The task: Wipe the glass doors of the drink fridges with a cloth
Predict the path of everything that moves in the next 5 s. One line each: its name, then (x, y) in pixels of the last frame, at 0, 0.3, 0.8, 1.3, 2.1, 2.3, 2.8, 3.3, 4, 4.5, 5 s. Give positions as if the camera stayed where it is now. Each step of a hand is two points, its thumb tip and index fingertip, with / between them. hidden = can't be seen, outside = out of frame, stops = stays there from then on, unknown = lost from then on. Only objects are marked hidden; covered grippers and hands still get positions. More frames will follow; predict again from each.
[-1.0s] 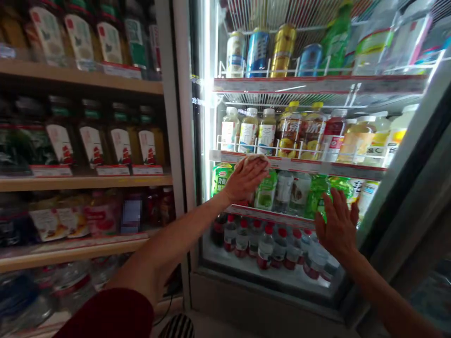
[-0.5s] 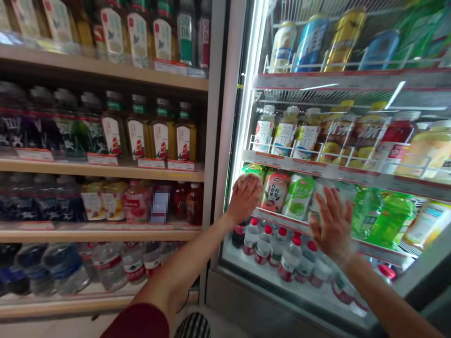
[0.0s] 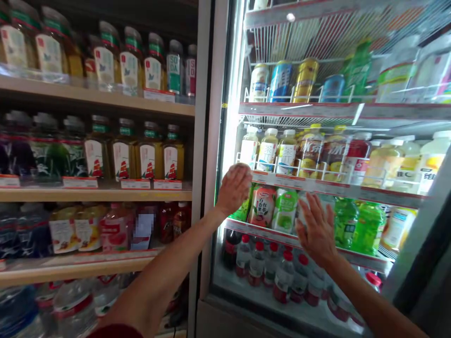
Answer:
small beige cloth: (240, 173) (241, 160) (263, 151) (231, 126) (341, 149) (349, 113) outside outside (309, 165) (378, 147) outside
left hand: (248, 189)/(252, 176) (251, 177)/(256, 163) (261, 160)/(268, 146) (256, 147)/(258, 131) (331, 161)/(350, 150) (364, 151)/(383, 135) outside outside (269, 160)/(267, 137) (264, 178)/(262, 157) (264, 179)/(261, 158)
right hand: (298, 220)/(301, 201) (304, 217)/(308, 197) (314, 200)/(323, 178) (322, 194)/(333, 170) (380, 190)/(402, 164) (417, 191)/(447, 161) outside outside (325, 179)/(317, 162) (362, 168)/(366, 145) (411, 184)/outside

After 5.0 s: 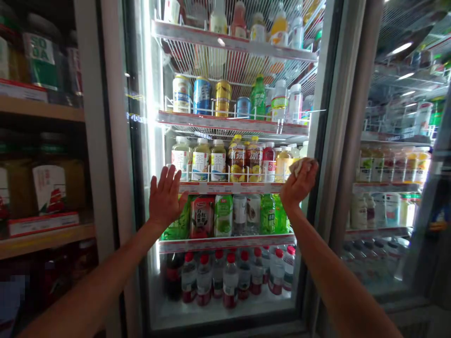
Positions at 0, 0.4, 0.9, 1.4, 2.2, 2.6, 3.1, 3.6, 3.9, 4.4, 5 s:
small beige cloth: (300, 167) (250, 156) (164, 207) (169, 204) (234, 210) (242, 238) (295, 236) (285, 226) (248, 231) (182, 267) (137, 276)
left hand: (187, 192)/(180, 171) (184, 194)/(180, 172) (138, 232)/(131, 210) (136, 242)/(125, 220) (197, 246)/(193, 224) (217, 266)/(217, 245) (229, 273)/(231, 252) (214, 275)/(212, 253) (196, 276)/(193, 254) (157, 279)/(152, 258) (115, 289)/(106, 267)
right hand: (287, 180)/(301, 163) (242, 177)/(248, 157) (178, 213)/(152, 203) (177, 230)/(158, 217) (236, 228)/(229, 213) (246, 247)/(240, 233) (290, 244)/(300, 230) (277, 244)/(288, 231) (246, 255)/(243, 239) (195, 268)/(178, 264) (148, 284)/(128, 279)

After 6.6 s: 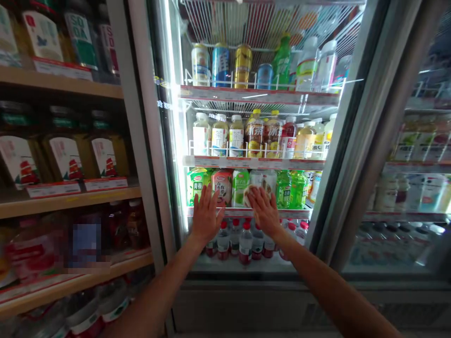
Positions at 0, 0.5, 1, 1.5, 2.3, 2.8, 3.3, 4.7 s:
small beige cloth: (252, 195) (289, 182) (299, 176) (275, 168) (229, 140) (167, 166) (247, 128) (322, 112)
left hand: (222, 207)/(219, 189) (240, 203)/(238, 185) (236, 197)/(233, 179) (220, 187)/(214, 170) (174, 173)/(162, 156) (155, 169)/(141, 150) (185, 160)/(173, 140) (204, 139)/(196, 120)
right hand: (255, 204)/(249, 191) (283, 197)/(286, 181) (295, 186)/(303, 169) (275, 177)/(277, 158) (221, 163)/(221, 142) (180, 170)/(163, 157) (238, 150)/(240, 127) (306, 125)/(323, 104)

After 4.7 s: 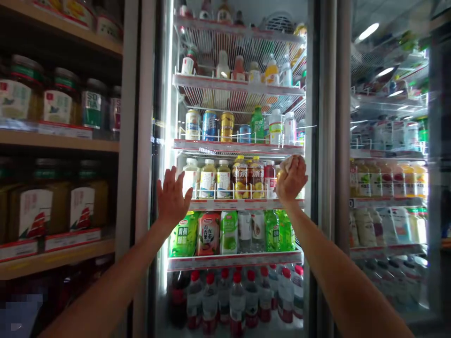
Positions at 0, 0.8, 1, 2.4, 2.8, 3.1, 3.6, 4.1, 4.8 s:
small beige cloth: (290, 165) (223, 152) (175, 173) (218, 195) (273, 178) (264, 164) (252, 143) (257, 128) (170, 128)
left hand: (192, 189)/(185, 172) (150, 187)/(140, 168) (143, 187)/(133, 167) (186, 206)/(182, 189) (190, 203)/(185, 186) (191, 179)/(185, 164) (185, 166)/(182, 152) (172, 150)/(169, 136) (136, 142)/(132, 120)
right hand: (280, 174)/(289, 159) (212, 169)/(214, 149) (182, 184)/(170, 167) (228, 200)/(220, 187) (268, 190)/(270, 173) (267, 172)/(268, 154) (255, 151)/(253, 134) (246, 138)/(252, 122) (170, 139)/(162, 123)

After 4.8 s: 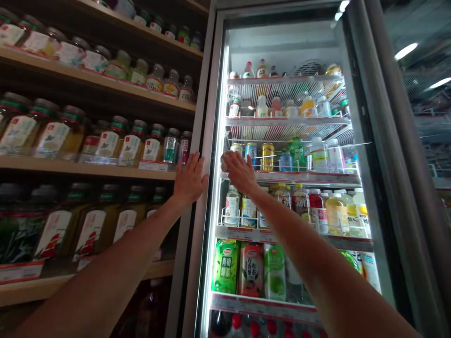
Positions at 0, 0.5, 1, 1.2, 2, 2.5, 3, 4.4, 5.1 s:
small beige cloth: (228, 161) (258, 161) (282, 199) (337, 193) (318, 260) (279, 297) (250, 276) (287, 292) (338, 297)
left hand: (206, 174)/(204, 158) (214, 183)/(210, 167) (253, 201)/(249, 185) (261, 219)/(258, 201) (285, 282)/(282, 257) (257, 301)/(255, 276) (211, 320)/(210, 291) outside/(234, 307) (278, 335)/(276, 301)
right hand: (228, 171)/(222, 158) (253, 177)/(250, 162) (292, 207)/(284, 191) (329, 210)/(332, 192) (324, 277)/(314, 257) (288, 307)/(272, 290) (255, 311)/(244, 288) (292, 329)/(284, 300) (342, 331)/(343, 305)

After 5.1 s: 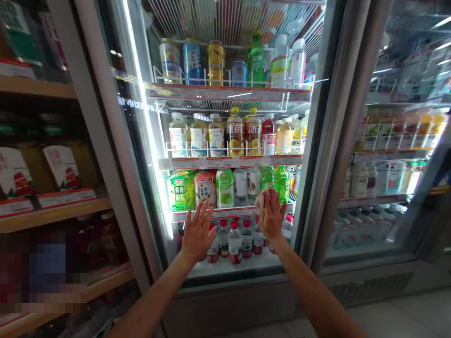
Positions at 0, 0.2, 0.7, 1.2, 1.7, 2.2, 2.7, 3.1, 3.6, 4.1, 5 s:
small beige cloth: (265, 198) (273, 213) (305, 183) (273, 177) (241, 174) (226, 164) (210, 167) (230, 160) (303, 139) (279, 125) (217, 105)
left hand: (215, 227)/(214, 208) (222, 223)/(222, 205) (225, 209)/(224, 190) (214, 203)/(211, 184) (189, 202)/(183, 184) (169, 198)/(160, 181) (162, 191)/(150, 173) (173, 179)/(162, 161) (184, 169)/(172, 149) (187, 159)/(175, 137) (151, 150)/(139, 131)
right hand: (263, 216)/(265, 202) (270, 216)/(273, 201) (298, 195)/(311, 182) (269, 187)/(275, 170) (238, 185)/(239, 168) (222, 179)/(224, 159) (219, 176)/(212, 157) (236, 172)/(230, 153) (293, 149)/(306, 132) (276, 136)/(282, 115) (217, 122)/(211, 96)

